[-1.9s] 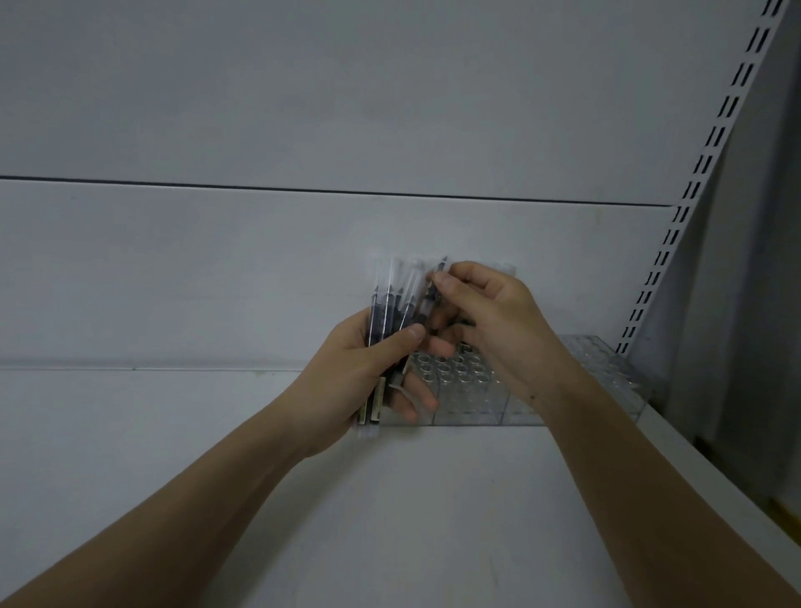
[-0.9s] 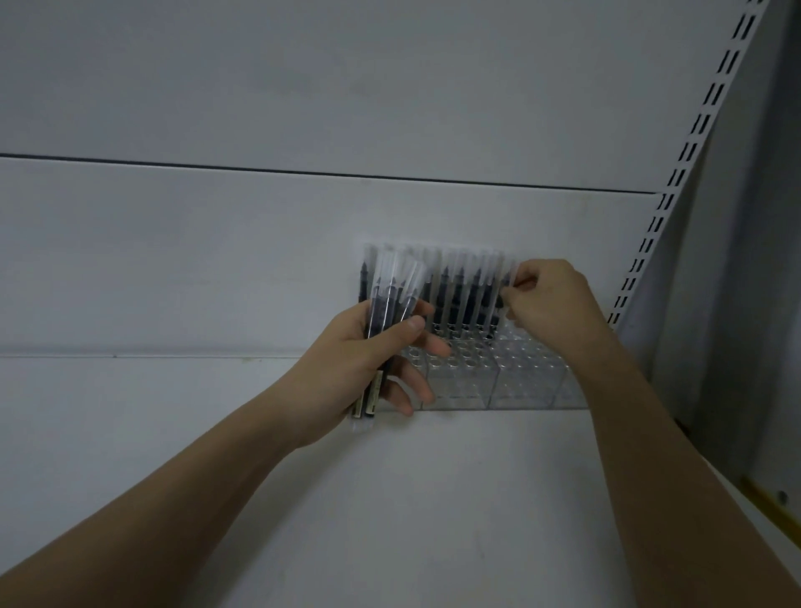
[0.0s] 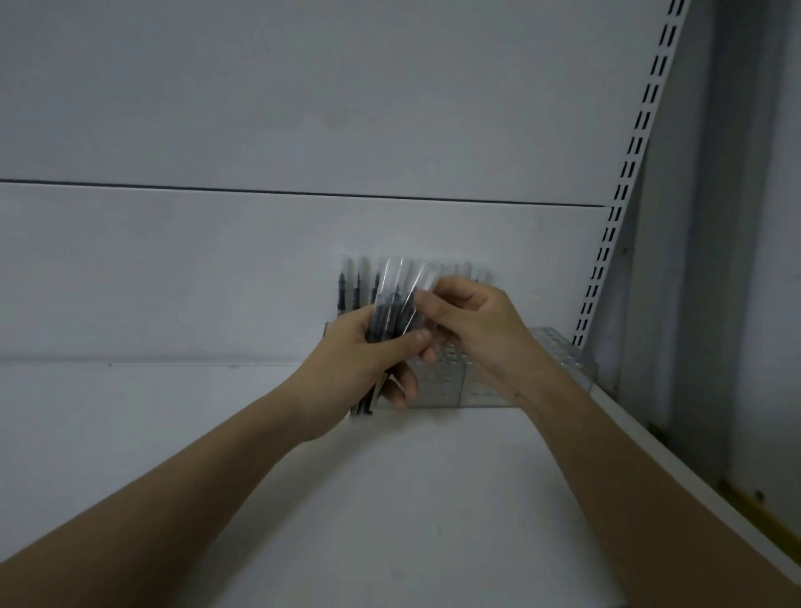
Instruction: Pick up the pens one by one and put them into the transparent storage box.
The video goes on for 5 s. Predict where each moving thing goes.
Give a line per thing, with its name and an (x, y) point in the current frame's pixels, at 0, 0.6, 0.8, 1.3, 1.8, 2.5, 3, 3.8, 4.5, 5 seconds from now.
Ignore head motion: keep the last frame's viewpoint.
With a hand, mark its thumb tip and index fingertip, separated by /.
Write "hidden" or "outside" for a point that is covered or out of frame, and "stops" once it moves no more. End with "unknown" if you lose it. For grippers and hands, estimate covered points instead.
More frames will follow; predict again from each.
bunch of black pens with clear caps: (386, 331) (431, 299) (413, 301) (409, 311) (415, 312) (418, 321) (414, 317) (415, 328) (416, 330) (424, 332)
black pen with clear cap: (409, 320) (487, 284) (492, 256) (503, 275) (486, 296) hidden hidden (487, 299) stops
black pen with clear cap: hidden hidden hidden hidden hidden (441, 304) (455, 291) (517, 273) (497, 304) (498, 303)
left hand: (427, 333)/(430, 337) (464, 286)/(476, 277) (440, 278)/(456, 271) (427, 287)/(445, 291) (431, 282)/(450, 288) (453, 309)/(459, 307) (448, 303)/(459, 296) (437, 299)/(454, 296) (436, 296)/(445, 304) (448, 302)/(467, 312)
right hand: (414, 296)/(417, 313) (515, 250)/(496, 248) (523, 220)/(507, 223) (505, 256)/(509, 242) (486, 278)/(488, 279) (447, 267)/(443, 275) (467, 257)/(464, 241) (526, 256)/(533, 234) (493, 297)/(501, 282) (456, 269)/(455, 271)

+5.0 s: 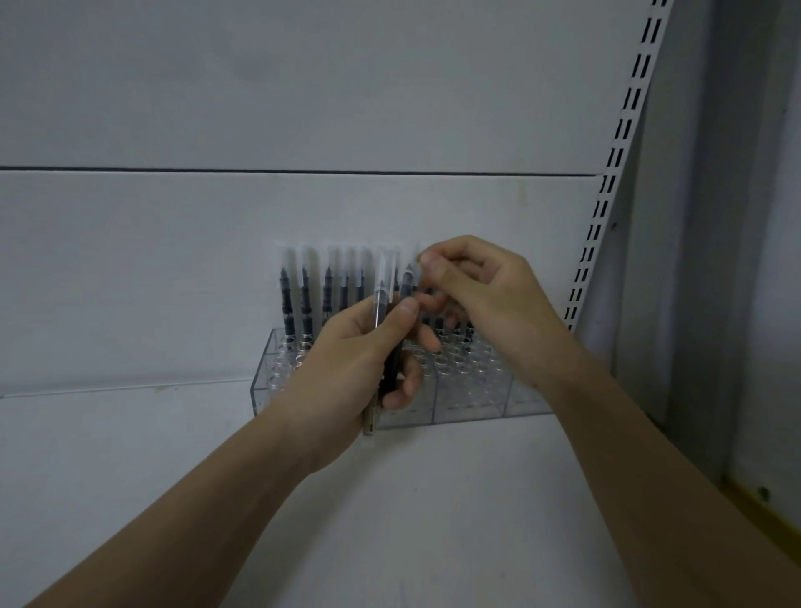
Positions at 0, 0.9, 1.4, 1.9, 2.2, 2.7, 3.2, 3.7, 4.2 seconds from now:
black pen with clear cap: (400, 320) (441, 276) (509, 258) (491, 287) (488, 298) stops
black pen with clear cap: hidden (376, 342) (380, 338) (390, 332) (411, 330) (395, 323) (404, 326) (520, 243) (520, 264)
left hand: (411, 303)/(436, 313) (413, 298)/(436, 314) (405, 286)/(425, 296) (397, 283)/(428, 288) (409, 285)/(428, 277) (387, 279)/(387, 270) (392, 276)/(382, 264) (447, 378)/(428, 318) (443, 382)/(429, 322)
right hand: (421, 261)/(419, 263) (463, 241)/(458, 219) (512, 232)/(521, 203) (489, 264)/(492, 246) (484, 290)/(493, 279) (405, 299)/(406, 292) (395, 313)/(393, 287) (519, 240)/(525, 218) (521, 260)/(523, 245)

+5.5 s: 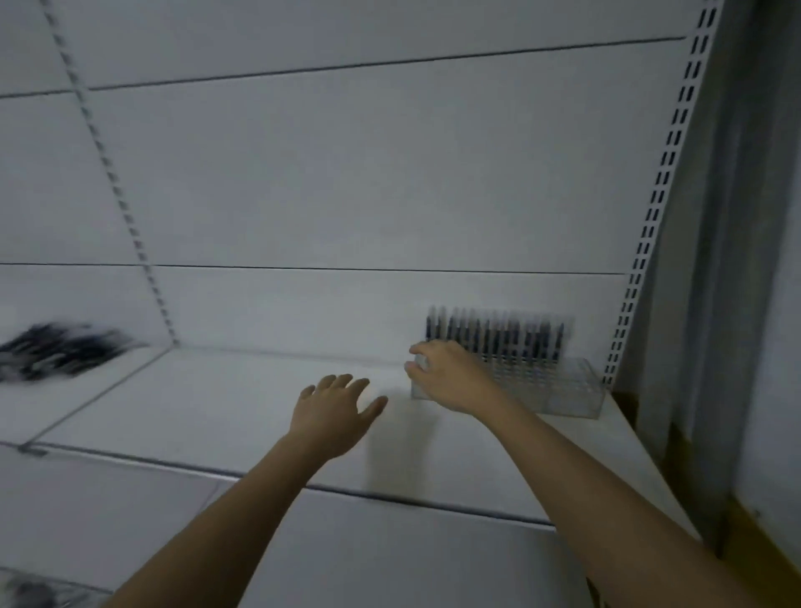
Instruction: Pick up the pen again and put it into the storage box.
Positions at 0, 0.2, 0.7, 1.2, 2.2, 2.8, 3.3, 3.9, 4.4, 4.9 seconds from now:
thick bunch of black pens with clear caps: hidden hidden hidden hidden (108, 354) (110, 353) (101, 342) (69, 343) (16, 361) (38, 384)
left hand: (383, 396)/(366, 376) (281, 397)/(264, 379) outside outside (109, 370)/(87, 352) (111, 363)/(96, 352) (105, 355)/(99, 342) (77, 364)/(75, 336) (25, 365)/(25, 355) (41, 394)/(44, 383)
right hand: (408, 361)/(411, 349) (299, 378)/(310, 361) outside/(20, 381) (42, 390)/(73, 380) (154, 350)/(147, 342) (154, 348)/(141, 340) (108, 317)/(123, 316) (52, 349)/(78, 319) (41, 328)/(75, 319) (70, 383)/(126, 368)

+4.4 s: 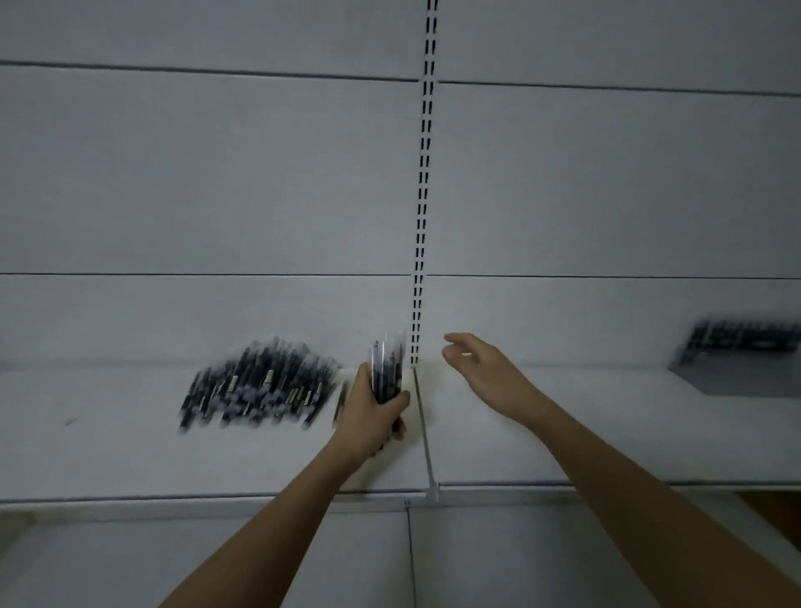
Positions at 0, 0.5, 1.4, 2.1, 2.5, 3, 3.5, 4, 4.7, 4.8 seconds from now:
thick bunch of black pens with clear caps: (386, 389) (552, 406) outside outside outside outside outside outside outside outside
left hand: (406, 392)/(392, 380) (575, 417)/(561, 405) outside outside outside outside outside outside outside/(800, 378) outside
right hand: (444, 346)/(440, 335) (667, 398)/(654, 379) outside outside outside outside outside outside outside outside

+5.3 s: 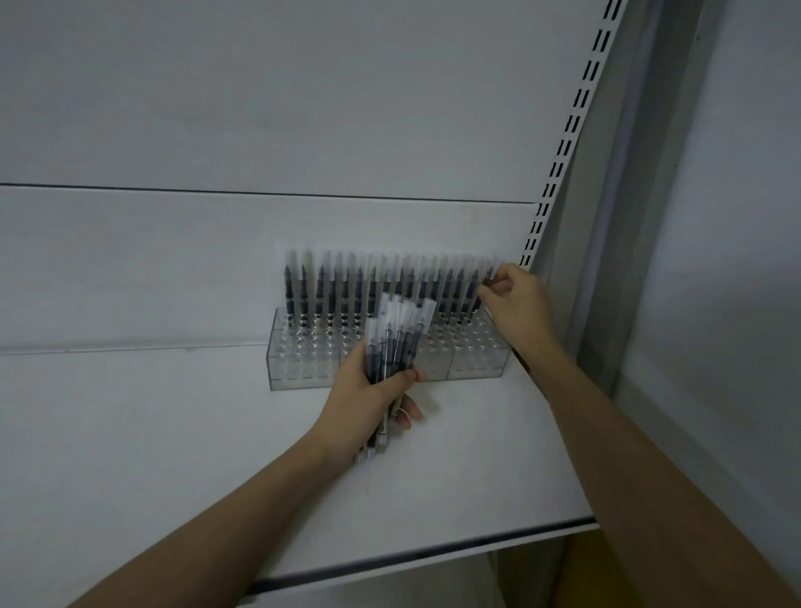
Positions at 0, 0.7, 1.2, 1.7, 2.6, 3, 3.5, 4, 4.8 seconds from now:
thick bunch of black pens with clear caps: (390, 369) (301, 338) (188, 330) (195, 333) (208, 339) stops
black pen with clear cap: (483, 291) (467, 297) (464, 291) stops
black pen with clear cap: hidden hidden (213, 309) (272, 249) (281, 293) hidden hidden hidden (281, 290)
black pen with clear cap: hidden hidden hidden hidden hidden (221, 325) (249, 297) (248, 288) (289, 286)
left hand: (412, 376)/(396, 359) (330, 344)/(323, 326) (213, 320)/(218, 299) (224, 325)/(218, 309) (239, 333)/(233, 318) (237, 330)/(238, 308) (237, 332)/(240, 315) (236, 329)/(238, 314) (234, 329)/(229, 317)
right hand: (482, 285)/(488, 287) (472, 288)/(475, 281) (221, 281)/(224, 279) (274, 237)/(282, 234) (268, 290)/(290, 286) (220, 298)/(233, 278) (260, 272)/(273, 246) (244, 284)/(273, 238) (300, 282)/(294, 237)

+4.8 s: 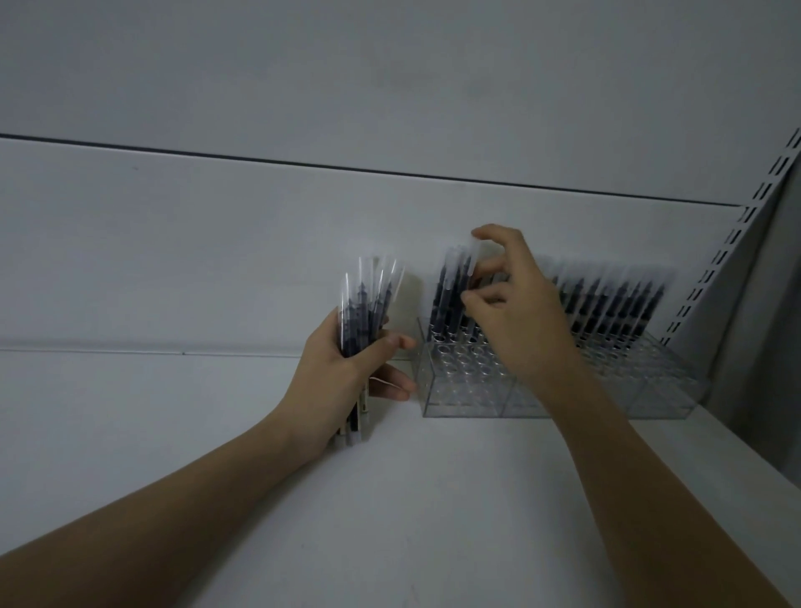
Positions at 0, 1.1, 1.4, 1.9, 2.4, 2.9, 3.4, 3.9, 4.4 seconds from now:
thick bunch of black pens with clear caps: (358, 346) (363, 347) (365, 343) (369, 347) (373, 349) (371, 332) (365, 331) (374, 336) (415, 321)
black pen with clear cap: hidden (390, 320) (399, 319) (431, 290) (499, 256) (495, 274) (480, 298) hidden hidden
left hand: (393, 337)/(387, 322) (394, 338)/(390, 326) (400, 332)/(407, 313) (404, 339)/(410, 329) (407, 339)/(397, 332) (411, 340)/(393, 346) (394, 316)/(376, 338) (406, 330)/(399, 324) (455, 312)/(461, 301)
right hand: (466, 286)/(472, 230) (475, 260)/(481, 231) (415, 287)/(429, 250) (433, 272)/(463, 230) (505, 241)/(540, 178) (495, 257)/(519, 207) (487, 270)/(492, 251) (422, 280)/(420, 269) (481, 240)/(470, 244)

